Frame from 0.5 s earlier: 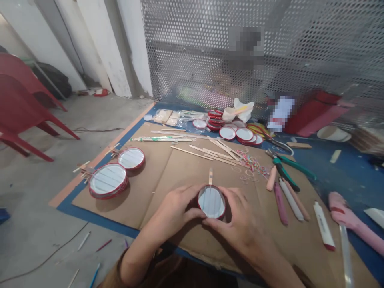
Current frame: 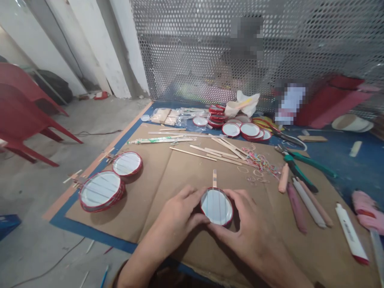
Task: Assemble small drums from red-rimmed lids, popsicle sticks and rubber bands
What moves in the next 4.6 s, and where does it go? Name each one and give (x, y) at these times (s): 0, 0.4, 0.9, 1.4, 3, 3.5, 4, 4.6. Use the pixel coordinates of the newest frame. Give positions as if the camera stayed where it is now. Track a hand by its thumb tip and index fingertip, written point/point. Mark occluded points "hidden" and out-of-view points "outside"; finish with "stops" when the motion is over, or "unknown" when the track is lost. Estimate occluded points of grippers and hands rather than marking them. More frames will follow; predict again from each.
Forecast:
long thin wooden stick: (190, 154) (190, 154) (190, 154) (190, 154) hidden (186, 179) (192, 179) (189, 176)
green-handled cutting pliers: (299, 164) (299, 164) (299, 164) (299, 164) (299, 164) (299, 164) (315, 157) (338, 146)
left hand: (208, 215)/(214, 190) (202, 211)/(211, 189) (201, 212)/(211, 191) (201, 210)/(210, 189) (183, 193)/(187, 199) (175, 190)/(181, 179) (179, 190)/(184, 189) (178, 188)/(180, 193)

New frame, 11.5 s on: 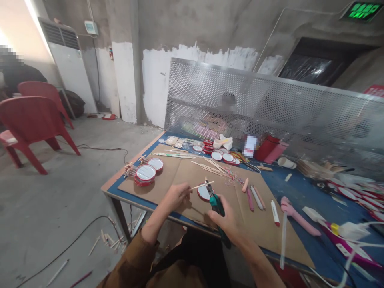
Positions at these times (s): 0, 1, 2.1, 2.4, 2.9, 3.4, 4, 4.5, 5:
long thin wooden stick: (201, 186) (201, 185) (202, 187) (201, 186) (202, 186) (200, 186) (184, 171) (191, 167) (189, 169)
green-handled cutting pliers: (216, 205) (216, 205) (221, 210) (220, 210) (220, 209) (220, 212) (237, 196) (240, 200) hidden
left hand: (190, 190)/(190, 196) (191, 190)/(189, 195) (191, 190)/(191, 195) (191, 191)/(192, 194) (190, 191)/(193, 194) (191, 190)/(192, 194) (180, 177)/(181, 182) (189, 170)/(188, 163) (193, 168)/(194, 175)
right hand: (210, 210)/(209, 200) (209, 210)/(208, 201) (214, 208)/(210, 203) (215, 208)/(210, 203) (219, 206)/(210, 204) (222, 206)/(209, 203) (230, 186)/(229, 185) (239, 192)/(233, 191) unknown

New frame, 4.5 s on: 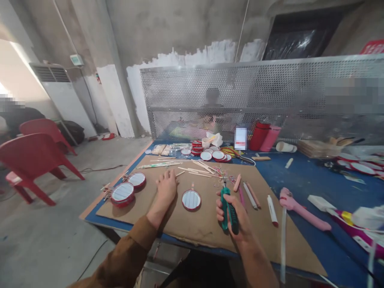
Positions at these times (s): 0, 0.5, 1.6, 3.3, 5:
green-handled cutting pliers: (227, 204) hidden (197, 204) (218, 202) (218, 202)
pink hot glue gun: (296, 206) (296, 206) (296, 206) (249, 198) (206, 198)
short wooden stick piece: hidden (201, 179) (185, 182) (187, 185) (187, 185)
left hand: (176, 178)/(175, 171) (177, 176)/(180, 184) (183, 183)/(185, 185) (184, 187)/(185, 191) (184, 189)/(186, 193)

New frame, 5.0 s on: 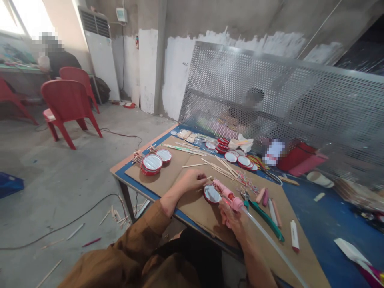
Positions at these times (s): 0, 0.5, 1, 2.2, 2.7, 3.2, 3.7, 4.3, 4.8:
pink hot glue gun: (229, 198) (229, 197) (229, 197) (230, 197) (230, 196) (231, 197) (231, 198) (244, 206) (344, 255)
right hand: (218, 199)/(218, 206) (218, 199)/(221, 209) (218, 199)/(222, 211) (218, 199)/(219, 206) (218, 199)/(222, 209) (218, 199)/(217, 201) (220, 200)/(224, 214) (229, 204)/(232, 220) (335, 266)/(345, 264)

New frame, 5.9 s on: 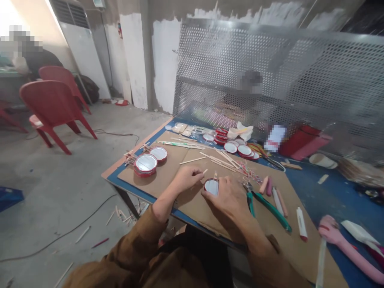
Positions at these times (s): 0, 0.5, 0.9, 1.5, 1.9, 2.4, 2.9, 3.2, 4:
small red-rimmed drum with stick handle: (212, 188) (217, 194) (216, 195) stops
right hand: (205, 190)/(218, 183) (213, 201)/(215, 180) (213, 203)/(212, 182) (213, 203)/(211, 183) stops

